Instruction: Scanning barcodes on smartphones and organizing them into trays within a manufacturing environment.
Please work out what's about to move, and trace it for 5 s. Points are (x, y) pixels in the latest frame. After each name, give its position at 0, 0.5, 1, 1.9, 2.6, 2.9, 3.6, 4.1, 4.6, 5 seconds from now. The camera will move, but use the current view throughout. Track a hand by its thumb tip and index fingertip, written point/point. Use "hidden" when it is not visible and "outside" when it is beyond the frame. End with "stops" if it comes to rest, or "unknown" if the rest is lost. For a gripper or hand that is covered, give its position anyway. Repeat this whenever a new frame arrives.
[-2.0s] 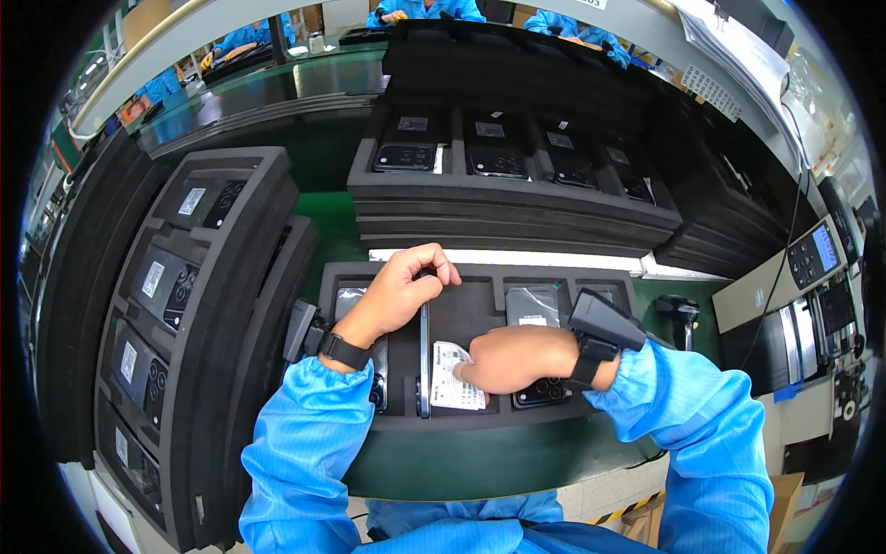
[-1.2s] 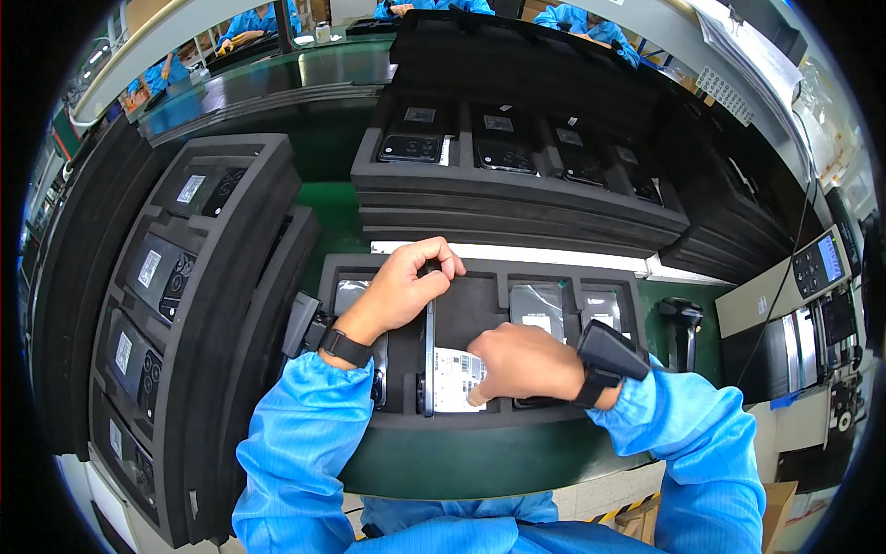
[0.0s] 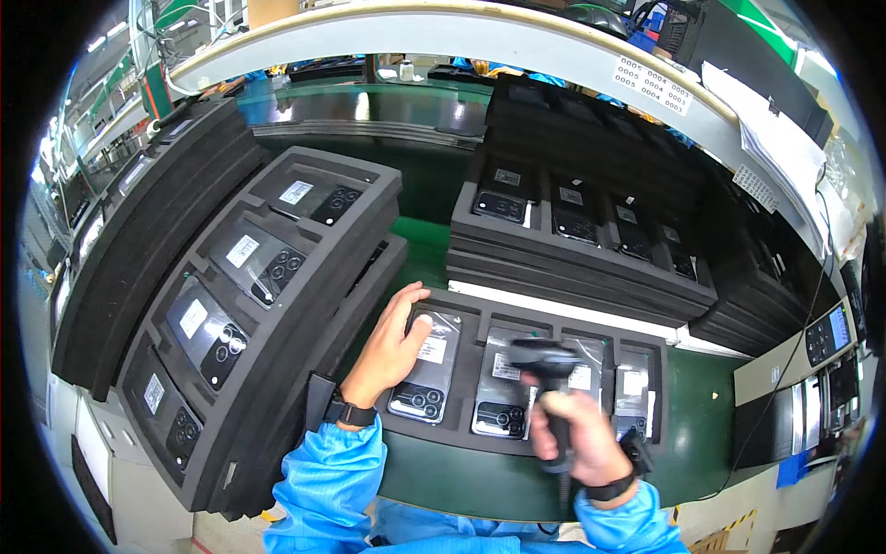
black handheld barcode scanner: (551, 385) (528, 414) (708, 397) hidden (706, 393) (704, 392) (707, 400) stops
smartphone in clear film: (428, 366) (428, 366) (461, 383) (446, 380) (456, 374) (458, 369) (449, 361) (450, 333) (454, 340) (458, 366)
white barcode label: hidden hidden hidden hidden hidden hidden (814, 390) (814, 396) (784, 411) (581, 376)
left hand: (425, 322)/(425, 295) (430, 328)/(425, 296) (481, 356)/(456, 303) (477, 322)/(477, 307) (477, 335)/(465, 317) (476, 330)/(457, 311) (442, 325)/(437, 314) (437, 311)/(439, 280) (440, 314)/(444, 283) (458, 320)/(462, 283)
right hand: (555, 396)/(530, 383) (513, 437)/(511, 419) (688, 410)/(694, 403) unknown

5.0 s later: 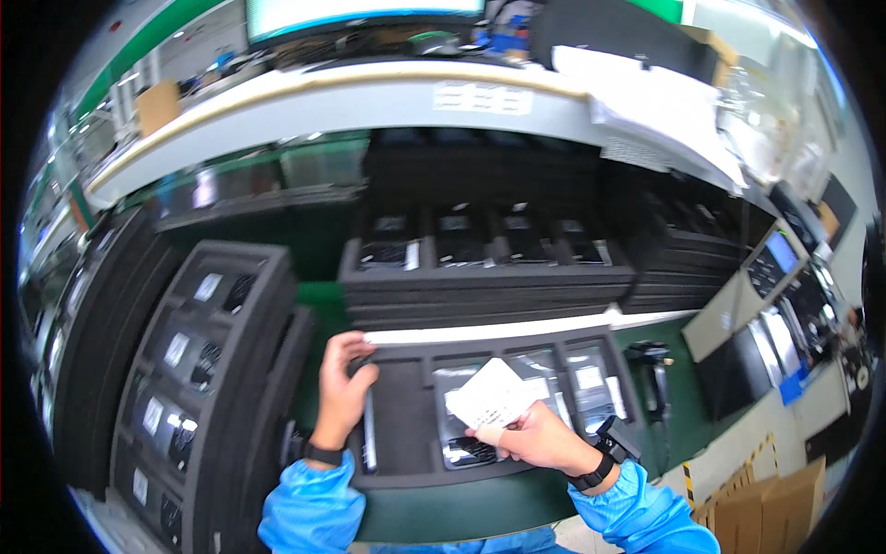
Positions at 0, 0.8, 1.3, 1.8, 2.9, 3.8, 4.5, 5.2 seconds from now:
smartphone in clear film: (367, 418) (372, 427) (376, 231) (376, 231) (376, 231) (376, 231) (376, 231) hidden
white barcode label: (491, 396) (406, 447) (406, 447) (406, 447) (406, 447) (406, 447) (406, 447) hidden
black foam phone tray: (491, 404) (491, 404) (491, 404) (494, 402) (479, 242) (473, 233) (477, 232) (470, 237)
left hand: (370, 373)/(363, 338) (385, 376)/(371, 341) (377, 397)/(344, 352) (328, 439)/(324, 427) (309, 263)/(313, 259) (298, 282)/(317, 279) (340, 294)/(325, 286) unknown
right hand: (479, 433)/(470, 423) (444, 414)/(440, 391) (611, 420)/(632, 394) (635, 396)/(622, 399) (608, 264)/(616, 252) (608, 269)/(604, 267) (610, 268)/(611, 266) (543, 273)/(555, 253)

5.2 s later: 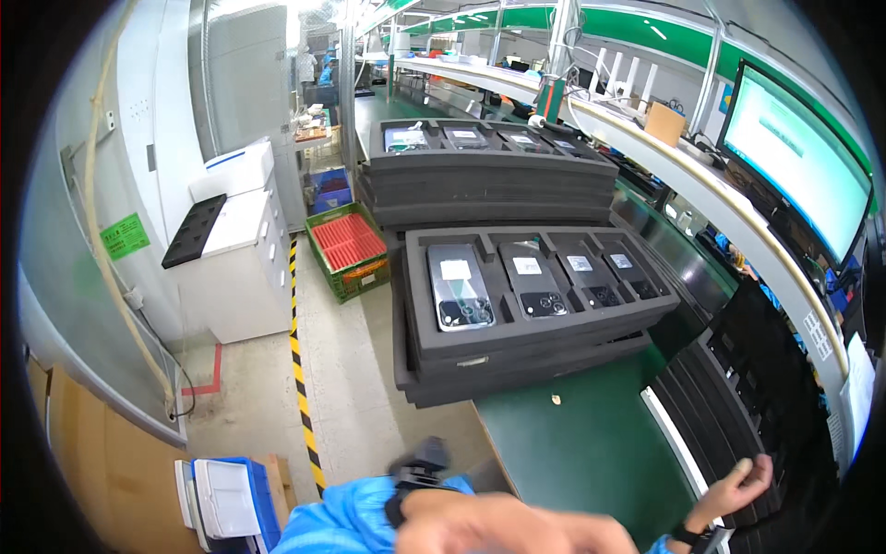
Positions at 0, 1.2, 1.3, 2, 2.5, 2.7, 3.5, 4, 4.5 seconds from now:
black foam phone tray: (554, 280) (539, 304) (539, 304) (539, 293) (517, 337) (546, 408) (645, 502) (617, 490) (611, 490)
stack of black foam trays: (547, 353) (503, 370) (500, 375) (528, 317) stops
left hand: outside (400, 323)/(401, 310) (400, 321)/(401, 310) (451, 379)/(409, 325) (341, 330)/(366, 318) (353, 368)/(367, 336) (545, 414)/(558, 397) (670, 403)/(686, 394) (681, 534)/(692, 528)
right hand: (751, 462)/(764, 458) (579, 366)/(599, 363) (579, 364)/(600, 367) (658, 293)/(669, 297) (659, 405)/(665, 402) (668, 510)/(674, 483) unknown

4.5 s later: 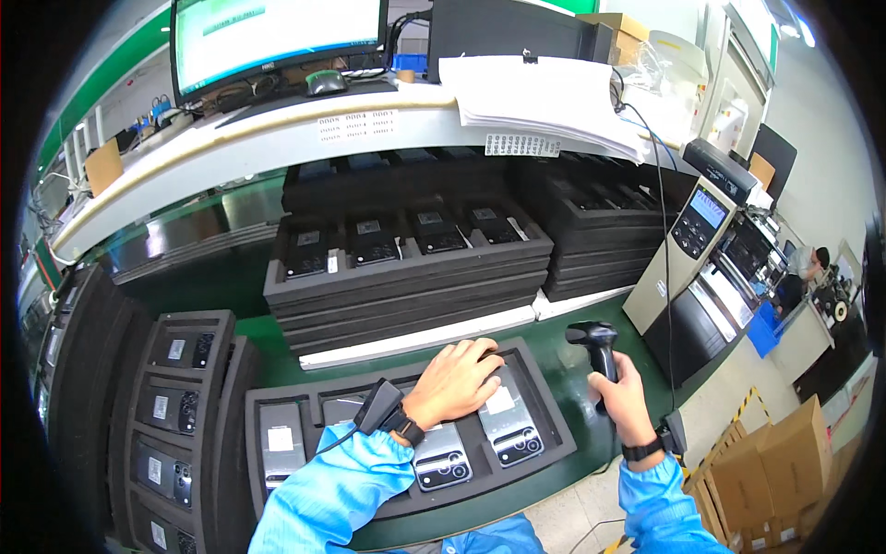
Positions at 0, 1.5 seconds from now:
black handheld barcode scanner: (599, 352) (569, 351)
left hand: (496, 379)/(499, 361) (518, 372)/(500, 355)
right hand: (591, 381)/(604, 355) (567, 362)/(574, 362)

